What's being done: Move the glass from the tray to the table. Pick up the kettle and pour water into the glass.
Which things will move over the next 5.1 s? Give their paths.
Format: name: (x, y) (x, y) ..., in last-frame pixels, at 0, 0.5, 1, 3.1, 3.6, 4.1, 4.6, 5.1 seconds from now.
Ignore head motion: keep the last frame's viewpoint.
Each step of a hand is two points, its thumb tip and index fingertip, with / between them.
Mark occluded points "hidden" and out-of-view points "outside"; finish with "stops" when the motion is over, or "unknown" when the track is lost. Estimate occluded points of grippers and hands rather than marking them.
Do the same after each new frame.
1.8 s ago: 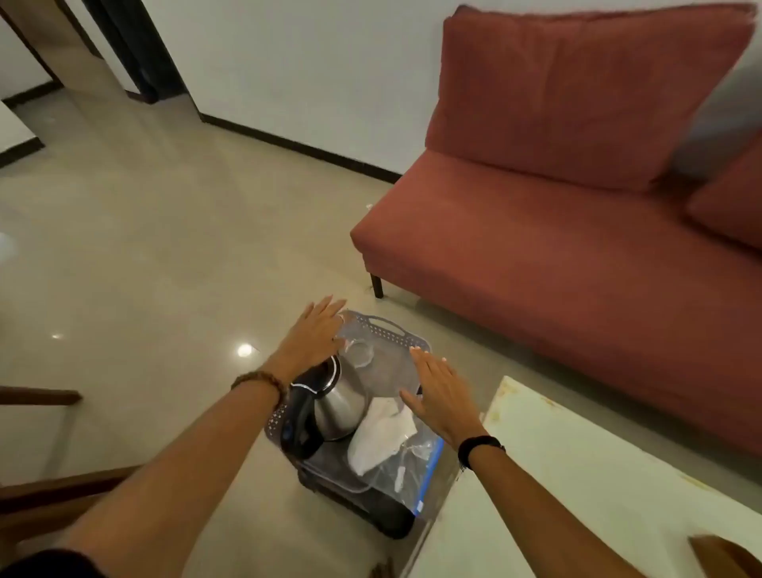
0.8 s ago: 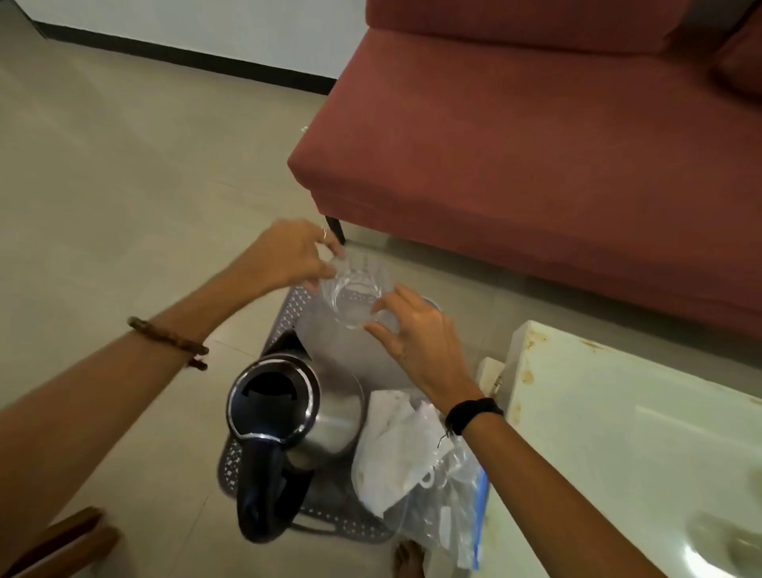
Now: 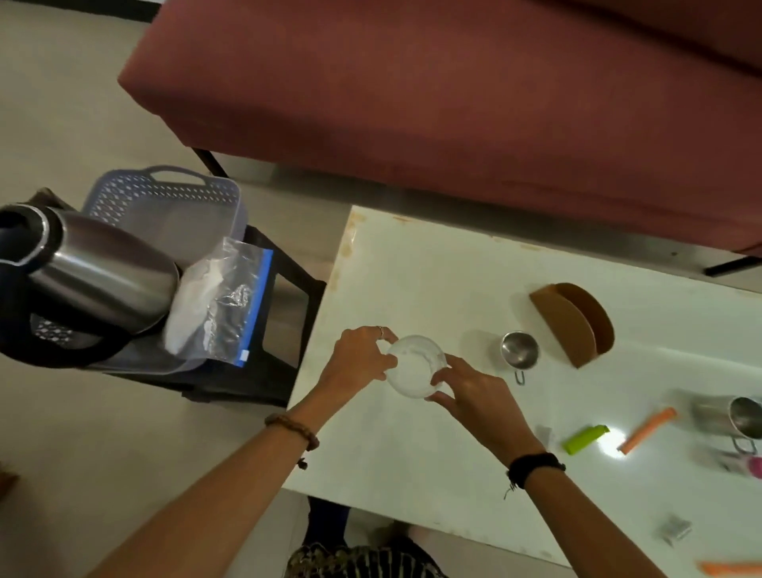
clear drinking glass: (414, 366) (417, 367) (411, 365) hidden (411, 361) (386, 370) (367, 382) (368, 381)
steel kettle with black handle: (76, 281) (76, 281) (76, 281) (324, 401) (512, 465) (474, 464) (450, 469) (454, 468)
left hand: (392, 363)/(396, 343) (394, 365)/(398, 348) (342, 372)/(344, 355) unknown
right hand: (429, 399)/(439, 387) (434, 389)/(437, 376) (419, 386)/(415, 355) outside (546, 516)/(599, 576) (471, 480)/(517, 529) (423, 471)/(467, 508) (396, 457)/(446, 496)

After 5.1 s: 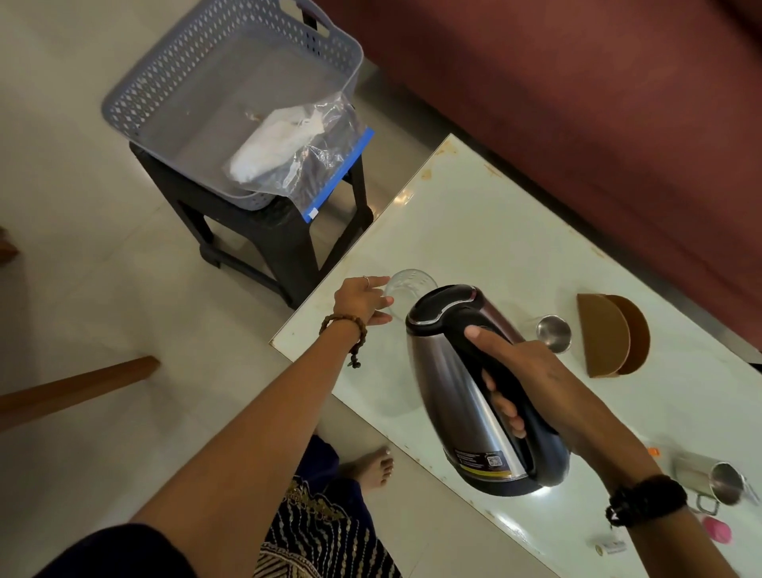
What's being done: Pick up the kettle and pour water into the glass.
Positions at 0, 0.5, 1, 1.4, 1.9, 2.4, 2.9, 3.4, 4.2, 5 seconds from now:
steel kettle with black handle: (479, 389) (475, 388) (481, 391) (487, 400) (496, 409) (493, 407) (497, 410) (497, 411) (507, 413) (500, 408)
right hand: (463, 336)/(487, 393) (452, 325)/(480, 385) (459, 323)/(480, 382) (465, 326)/(488, 392) (470, 328)/(499, 396) (462, 323)/(494, 392) (466, 320)/(490, 388) (467, 324)/(497, 392) (488, 324)/(503, 390) (466, 320)/(503, 393)

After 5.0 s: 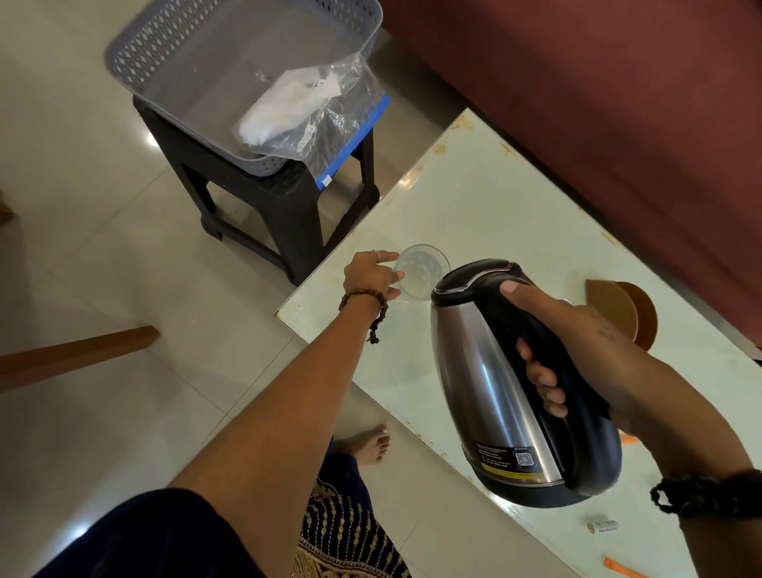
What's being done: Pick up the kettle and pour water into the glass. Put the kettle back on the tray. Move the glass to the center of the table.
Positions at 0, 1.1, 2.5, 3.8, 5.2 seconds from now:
clear drinking glass: (420, 271) (420, 271) (412, 261) (412, 261) (652, 371)
steel kettle with black handle: (517, 381) (504, 376) outside outside outside
left hand: (403, 274)/(395, 257) (401, 272)/(392, 257) (113, 71)/(107, 41) (330, 274)/(327, 241) (580, 402)/(609, 335)
right hand: (491, 288)/(528, 363) (484, 287)/(509, 362) outside (376, 245)/(379, 230) (589, 386)/(656, 353)

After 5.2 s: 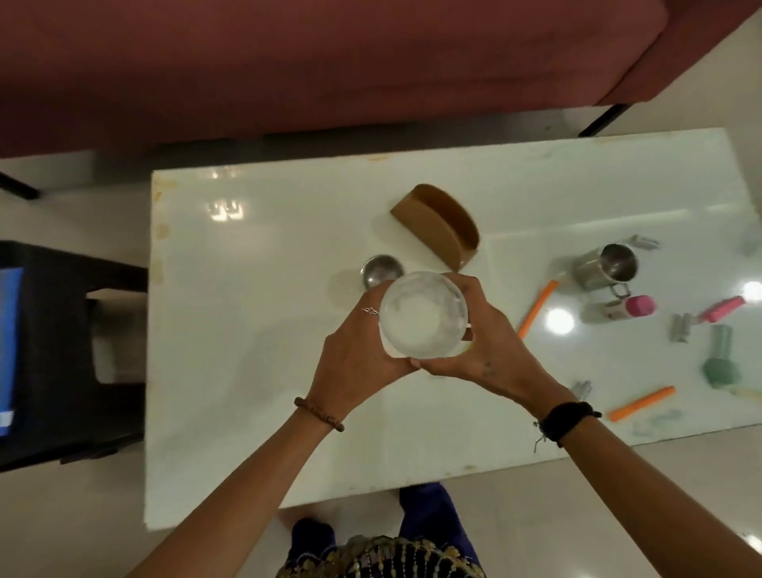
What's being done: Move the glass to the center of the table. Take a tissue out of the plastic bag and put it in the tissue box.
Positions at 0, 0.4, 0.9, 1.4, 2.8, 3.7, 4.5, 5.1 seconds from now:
clear drinking glass: (423, 315) (570, 231) (545, 195) (537, 199) hidden (547, 197) stops
clear plastic bag with blue zipper: (6, 348) (6, 348) (6, 348) (6, 348) (6, 348) (149, 342) (289, 417) (236, 388)
left hand: (434, 362)/(400, 282) (578, 269)/(552, 208) (561, 224)/(531, 180) (556, 228)/(526, 182) outside (34, 343)/(42, 319) (226, 363)/(220, 354) (133, 354)/(122, 352)
right hand: (409, 359)/(431, 275) (563, 265)/(588, 198) (549, 219)/(563, 172) (543, 222)/(555, 175) (12, 356)/outside (150, 346)/(136, 325) (224, 379)/(232, 358) (291, 387)/(296, 392)

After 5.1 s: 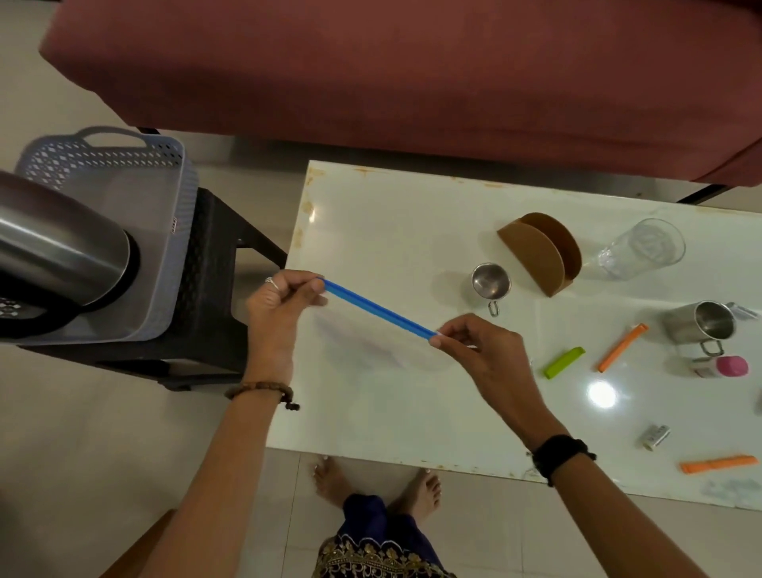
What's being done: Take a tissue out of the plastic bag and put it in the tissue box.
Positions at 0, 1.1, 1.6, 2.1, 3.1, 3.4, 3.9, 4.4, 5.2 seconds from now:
clear plastic bag with blue zipper: (371, 334) (413, 379) (406, 377) (407, 376) (406, 379) (409, 380) (422, 392) (421, 392) (415, 389)
white paper tissue: hidden (394, 367) (394, 367) (394, 367) (394, 367) (394, 367) (394, 367) (394, 377) (488, 398)
left hand: (319, 283)/(321, 277) (452, 379)/(442, 382) (442, 376)/(441, 383) (441, 380)/(440, 383) (435, 388)/(437, 388) (432, 386)/(436, 389) (443, 402)/(446, 398) (435, 403)/(441, 397) (425, 377)/(461, 371)
right hand: (431, 337)/(437, 341) (475, 387)/(456, 383) (450, 393)/(443, 384) (446, 396)/(439, 385) (436, 393)/(432, 390) (453, 397)/(456, 385) (461, 398)/(457, 388) (450, 399)/(445, 407) (519, 367)/(520, 363)

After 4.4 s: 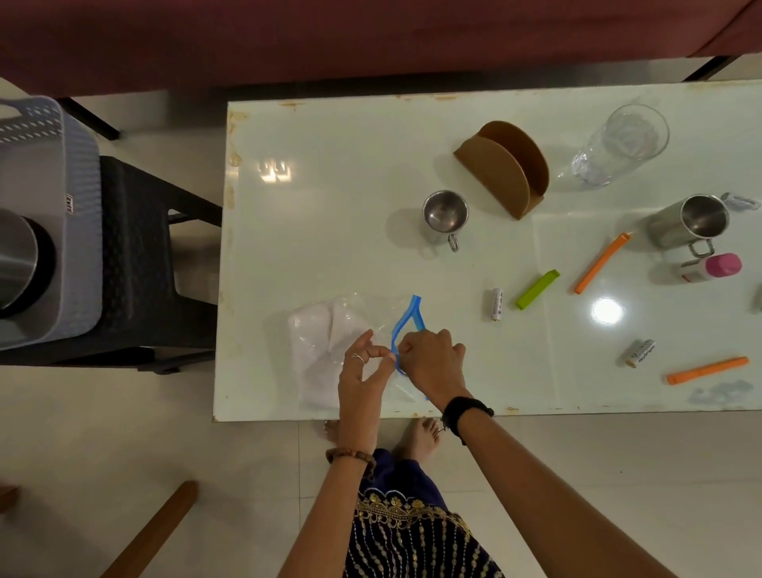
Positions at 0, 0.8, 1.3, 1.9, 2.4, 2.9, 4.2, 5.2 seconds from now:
clear plastic bag with blue zipper: (355, 350) (332, 350) (340, 337) stops
white paper tissue: (348, 334) (426, 347) (483, 307) (458, 309) (446, 306) (441, 306) (423, 300) (397, 283)
left hand: (393, 355)/(396, 348) (372, 330)/(413, 317) (470, 275)/(471, 240) (407, 240)/(468, 248) (398, 267)/(431, 263) (386, 274)/(426, 278) (391, 293)/(395, 257) (392, 257)/(392, 224)
right hand: (413, 348)/(408, 357) (464, 305)/(462, 301) (457, 279)/(469, 255) (439, 277)/(451, 228) (497, 255)/(496, 229) (489, 262)/(497, 237) (469, 292)/(448, 250) (425, 278)/(402, 270)

